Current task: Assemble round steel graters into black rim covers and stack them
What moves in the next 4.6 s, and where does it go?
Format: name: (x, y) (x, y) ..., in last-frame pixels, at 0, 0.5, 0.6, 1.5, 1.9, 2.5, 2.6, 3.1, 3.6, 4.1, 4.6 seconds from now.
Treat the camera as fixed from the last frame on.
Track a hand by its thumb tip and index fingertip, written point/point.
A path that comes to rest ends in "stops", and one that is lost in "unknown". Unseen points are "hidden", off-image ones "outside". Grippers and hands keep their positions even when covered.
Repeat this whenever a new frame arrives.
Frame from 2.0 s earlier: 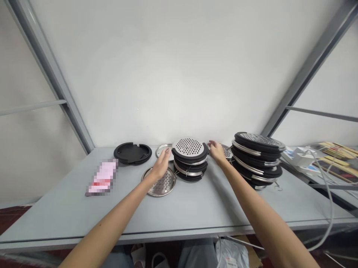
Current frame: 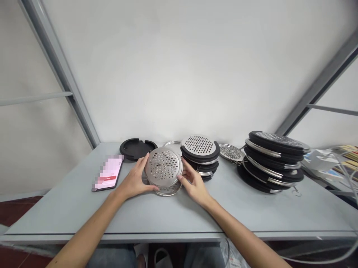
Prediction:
perforated steel grater lid: (164, 167) (166, 175) (166, 175) (157, 161) (158, 159) (160, 165) (159, 165) (160, 169) stops
steel tray with spiked insert: (166, 187) (166, 187) (166, 187) (166, 187) (166, 187) (166, 187) (166, 187) hidden hidden hidden (161, 179)
left hand: (158, 188)/(149, 153) (157, 196)/(155, 160) (157, 196)/(155, 161) (149, 169)/(145, 155) (148, 161)/(146, 154) (154, 178)/(148, 155) (154, 179)/(147, 155) (154, 186)/(152, 161) (155, 184)/(153, 162) (155, 185)/(152, 162) (155, 180)/(154, 162)
right hand: (179, 175)/(181, 157) (177, 191)/(183, 165) (178, 190)/(183, 165) (169, 167)/(172, 155) (171, 165)/(173, 155) (168, 175)/(172, 156) (168, 176)/(173, 156) (167, 182)/(172, 164) (166, 181)/(173, 167) (166, 181)/(171, 166) (168, 183)/(171, 164)

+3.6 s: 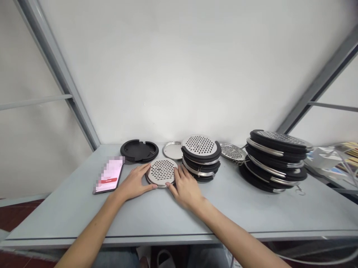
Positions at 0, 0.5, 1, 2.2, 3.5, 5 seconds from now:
perforated steel grater lid: (163, 172) (162, 172) (162, 170) (160, 168) (170, 171) (177, 175)
steel tray with spiked insert: hidden hidden (162, 181) (158, 174) hidden hidden
left hand: (156, 186)/(154, 164) (156, 186)/(153, 163) (157, 182)/(155, 163) (151, 171)/(154, 163) (155, 174)/(164, 167) (165, 183)/(170, 175)
right hand: (168, 182)/(174, 168) (167, 182)/(173, 166) (170, 184)/(172, 164) (178, 172)/(176, 162) (174, 178)/(170, 179) (171, 193)/(169, 171)

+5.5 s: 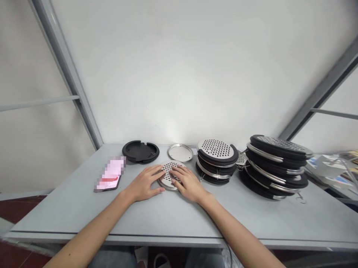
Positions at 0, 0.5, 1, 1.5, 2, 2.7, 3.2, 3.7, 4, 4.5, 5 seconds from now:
perforated steel grater lid: (172, 175) (172, 176) (171, 172) (187, 155) (173, 172) (167, 177) (167, 178) (166, 176) (166, 177) (163, 166) (167, 171)
black rim cover: (140, 150) (140, 150) (135, 150) (153, 163) (158, 178) (160, 180) (160, 181) (161, 180) (161, 181) (159, 171) (162, 176)
left hand: (164, 190)/(167, 174) (149, 167)/(151, 157) (131, 158)/(132, 155) (140, 176)/(148, 170) (154, 193)/(158, 168) (159, 196)/(163, 171) (158, 197)/(161, 167) (159, 197)/(161, 166) (159, 199)/(163, 169) (156, 181)/(158, 164) (160, 189)/(162, 167)
right hand: (173, 181)/(169, 172) (168, 196)/(170, 171) (173, 185)/(170, 172) (195, 172)/(193, 157) (181, 185)/(173, 174) (172, 197)/(165, 184) (178, 192)/(178, 166) (177, 189)/(177, 165) (177, 188)/(179, 162) (178, 181)/(179, 165) (183, 172)/(180, 161)

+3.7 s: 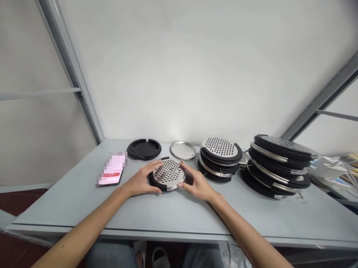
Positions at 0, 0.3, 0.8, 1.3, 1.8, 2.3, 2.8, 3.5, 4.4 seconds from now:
perforated steel grater lid: (168, 173) (169, 174) (165, 163) (171, 168) (168, 169) (171, 176) (237, 134) (225, 137) (225, 140)
black rim cover: (163, 176) (163, 178) (161, 168) (165, 173) (164, 172) (166, 180) (228, 138) (221, 140) (220, 143)
left hand: (162, 193)/(164, 163) (161, 195)/(165, 166) (158, 178)/(160, 161) (163, 185)/(164, 164) (163, 187)/(162, 164) (160, 189)/(165, 167) (149, 165)/(157, 163) (147, 163)/(154, 161) (149, 164)/(155, 166)
right hand: (179, 186)/(180, 162) (180, 185)/(181, 160) (180, 178)/(181, 162) (186, 169)/(182, 158) (184, 173)/(185, 160) (176, 188)/(165, 180) (227, 153)/(216, 143) (224, 149)/(216, 140) (220, 155)/(218, 144)

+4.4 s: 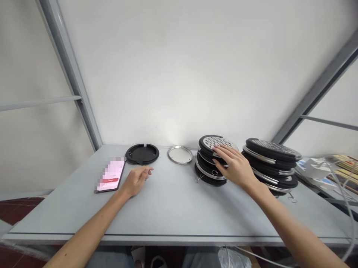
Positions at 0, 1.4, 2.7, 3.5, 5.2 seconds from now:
perforated steel grater lid: (218, 144) (225, 147) stops
black rim cover: (214, 147) (221, 151) stops
shiny plain steel tray: (180, 154) (180, 155) (167, 180) stops
left hand: (147, 168)/(153, 170) (156, 178)/(158, 173) (156, 183)/(160, 176) (156, 183)/(160, 177) (156, 179)/(159, 177)
right hand: (215, 159)/(213, 148) (179, 161)/(176, 162) (185, 169)/(193, 158) (182, 155)/(190, 150) (188, 152)/(191, 150)

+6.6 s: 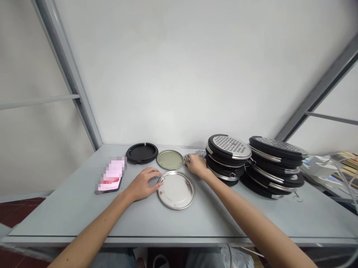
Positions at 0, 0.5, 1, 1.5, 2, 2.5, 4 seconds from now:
spiked steel insert disc: (194, 159) (195, 155) (196, 152) (181, 176) (175, 187) (175, 188) (176, 190)
left hand: (161, 183)/(164, 176) (163, 181)/(164, 166) (172, 172)/(171, 160) (163, 181)/(165, 166) (162, 205)/(167, 174) (163, 204)/(167, 175) (171, 216)/(175, 173)
right hand: (186, 162)/(189, 160) (187, 156)/(191, 155) (188, 147)/(190, 152) (177, 182)/(176, 176) (172, 198)/(173, 193) (173, 199)/(173, 192) (183, 177)/(175, 174)

